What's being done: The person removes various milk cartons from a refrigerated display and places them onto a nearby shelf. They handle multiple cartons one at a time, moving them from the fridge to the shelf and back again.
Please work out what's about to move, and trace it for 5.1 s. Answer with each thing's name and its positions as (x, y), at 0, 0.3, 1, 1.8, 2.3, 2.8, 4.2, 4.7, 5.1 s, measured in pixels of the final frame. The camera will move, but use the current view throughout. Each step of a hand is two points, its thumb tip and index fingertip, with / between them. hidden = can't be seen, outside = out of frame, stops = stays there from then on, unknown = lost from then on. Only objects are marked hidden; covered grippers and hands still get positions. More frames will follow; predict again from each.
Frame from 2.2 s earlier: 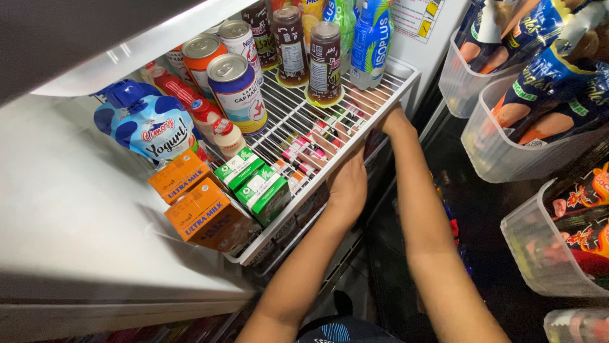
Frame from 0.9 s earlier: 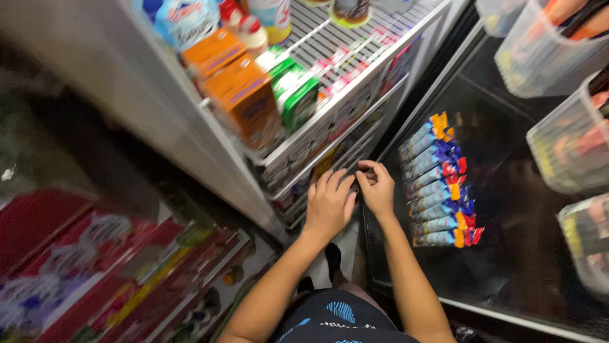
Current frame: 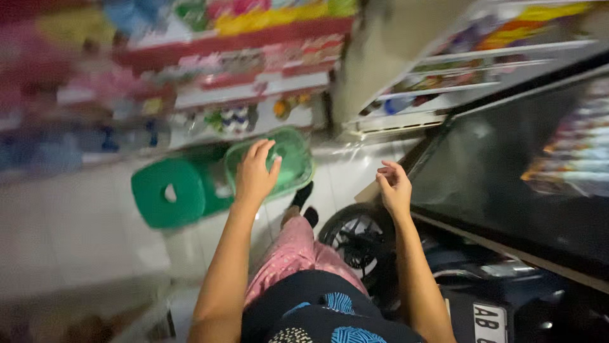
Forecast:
pair of orange Ultra Milk cartons: hidden (253, 163) (253, 163) (252, 153) (255, 161) (280, 204) (513, 117) (515, 113) (514, 129)
left hand: (279, 160)/(272, 143) (221, 206)/(212, 194) (253, 195)/(241, 183) (256, 186)/(248, 178) (257, 184)/(237, 168) (293, 223)/(278, 183) (513, 144)/(511, 82) (524, 111)/(512, 77) (518, 111)/(512, 94)
right hand: (378, 174)/(383, 162) (319, 192)/(319, 181) (268, 181)/(267, 166) (257, 155)/(251, 152) (263, 170)/(258, 147) (272, 226)/(266, 183) (555, 150)/(550, 109) (562, 133)/(553, 98) (491, 176)/(581, 113)

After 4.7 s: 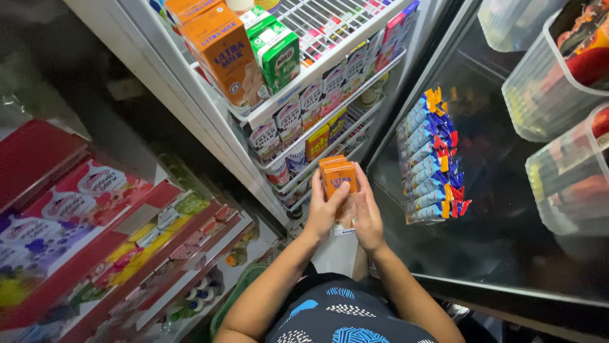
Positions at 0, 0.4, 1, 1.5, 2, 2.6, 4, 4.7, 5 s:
pair of orange Ultra Milk cartons: (340, 191) (345, 203) (343, 224) (334, 228) (330, 227) (320, 222) (292, 226) (284, 229) (280, 229)
Cimory fresh milk carton with brown base: (266, 141) (266, 141) (266, 141) (266, 141) (266, 141) (266, 141) (266, 141) (304, 162) (315, 143)
left hand: (344, 186)/(330, 164) (341, 188)/(340, 172) (342, 206)/(345, 189) (335, 213)/(336, 189) (337, 224)/(332, 191) (326, 217)/(318, 190) (301, 220)/(288, 195) (294, 226)/(291, 206) (287, 232)/(292, 209)
right hand: (364, 193)/(356, 167) (341, 251)/(364, 175) (343, 264)/(357, 181) (335, 259)/(339, 204) (333, 258)/(336, 203) (338, 269)/(324, 194) (291, 158)/(283, 133) (293, 173)/(325, 152) (318, 154)/(364, 114)

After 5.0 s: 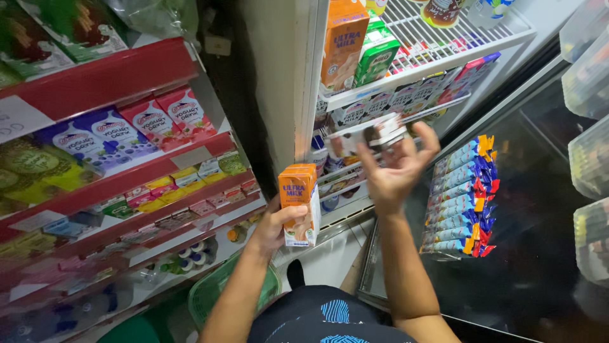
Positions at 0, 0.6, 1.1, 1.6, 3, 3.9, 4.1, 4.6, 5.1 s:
pair of orange Ultra Milk cartons: (299, 205) (301, 215) (284, 223) (278, 227) (231, 298) outside outside outside outside
Cimory fresh milk carton with brown base: (366, 136) (350, 183) (321, 199) (314, 199) (269, 262) outside outside outside outside
Cimory fresh milk carton with purple base: hidden (330, 113) hidden hidden (338, 254) (195, 309) (153, 310) (14, 320) outside
left hand: (300, 211)/(309, 193) (279, 223)/(313, 183) (250, 225)/(290, 191) (237, 218)/(289, 192) (202, 309)/(231, 276) outside outside outside outside
right hand: (359, 149)/(415, 127) (344, 176)/(358, 147) (338, 140)/(345, 116) (330, 125)/(335, 95) (362, 239)/(346, 231) (202, 273)/(183, 286) (158, 295)/(146, 289) (20, 317)/(13, 291) outside

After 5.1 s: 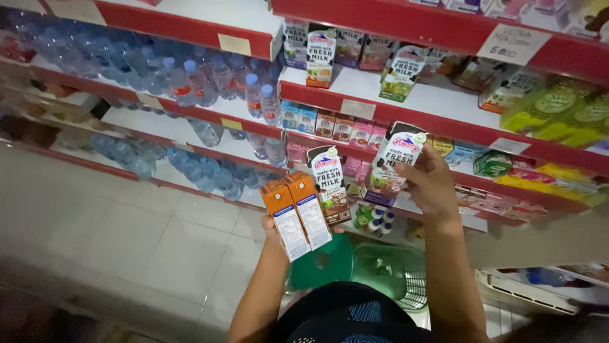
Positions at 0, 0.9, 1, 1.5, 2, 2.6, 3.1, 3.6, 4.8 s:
pair of orange Ultra Milk cartons: (296, 214) (429, 252) (459, 270) (576, 339) (577, 341) (420, 259) (318, 201) (285, 187) (299, 177)
Cimory fresh milk carton with brown base: (329, 185) (482, 252) (513, 277) outside outside (467, 248) (349, 174) (314, 159) (330, 146)
Cimory fresh milk carton with purple base: (395, 164) (581, 290) outside outside outside (544, 260) (408, 129) (381, 57) (358, 54)
left hand: (269, 221)/(300, 177) (397, 233)/(448, 221) (429, 245)/(483, 238) (559, 308)/outside (553, 311)/outside (392, 250)/(429, 237) (291, 209)/(325, 169) (256, 193)/(290, 155) (276, 179)/(301, 144)
right hand: (398, 166)/(405, 141) (559, 284)/(577, 253) (592, 318)/outside outside outside (559, 247)/(533, 237) (421, 124)/(417, 122) (375, 58)/(406, 40) (321, 160)/(340, 128)

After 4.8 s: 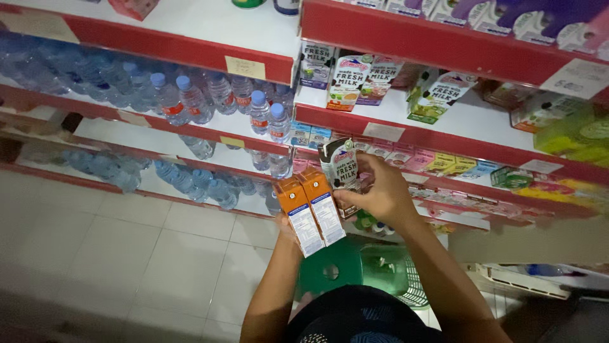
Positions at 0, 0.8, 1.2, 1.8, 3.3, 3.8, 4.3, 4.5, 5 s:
pair of orange Ultra Milk cartons: (309, 211) (331, 215) (337, 217) (380, 216) outside outside outside outside outside
Cimory fresh milk carton with brown base: (343, 176) (492, 122) (468, 105) (447, 97) hidden hidden hidden hidden hidden
left hand: (286, 216)/(308, 172) (306, 221)/(339, 171) (322, 222)/(350, 177) (360, 216)/(389, 188) outside outside outside outside outside
right hand: (337, 196)/(354, 158) (475, 131)/(506, 126) (456, 107)/(479, 97) (447, 117)/(470, 95) outside outside outside outside outside

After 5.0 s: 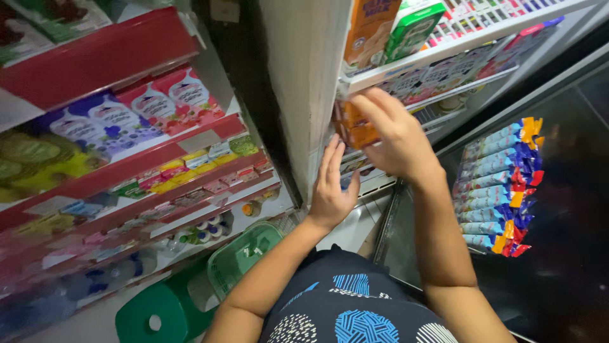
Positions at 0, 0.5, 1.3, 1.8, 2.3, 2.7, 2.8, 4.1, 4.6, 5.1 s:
pair of orange Ultra Milk cartons: (356, 122) (346, 113) (333, 99) (337, 101) (348, 90) (350, 88) (349, 89) hidden hidden hidden
left hand: (358, 173)/(339, 144) (355, 172)/(342, 145) (353, 175)/(341, 148) (344, 172)/(333, 150) (338, 171)/(330, 158) (334, 171)/(327, 157) (334, 171)/(326, 157) (325, 170)/(317, 157) stops
right hand: (365, 140)/(354, 99) (357, 132)/(346, 86) (340, 106)/(331, 81) (345, 119)/(342, 90) (347, 112)/(348, 104) (348, 109)/(353, 91) (346, 109)/(356, 90) (343, 96)/(338, 71) (337, 85)/(338, 64) (324, 58)/(322, 36)

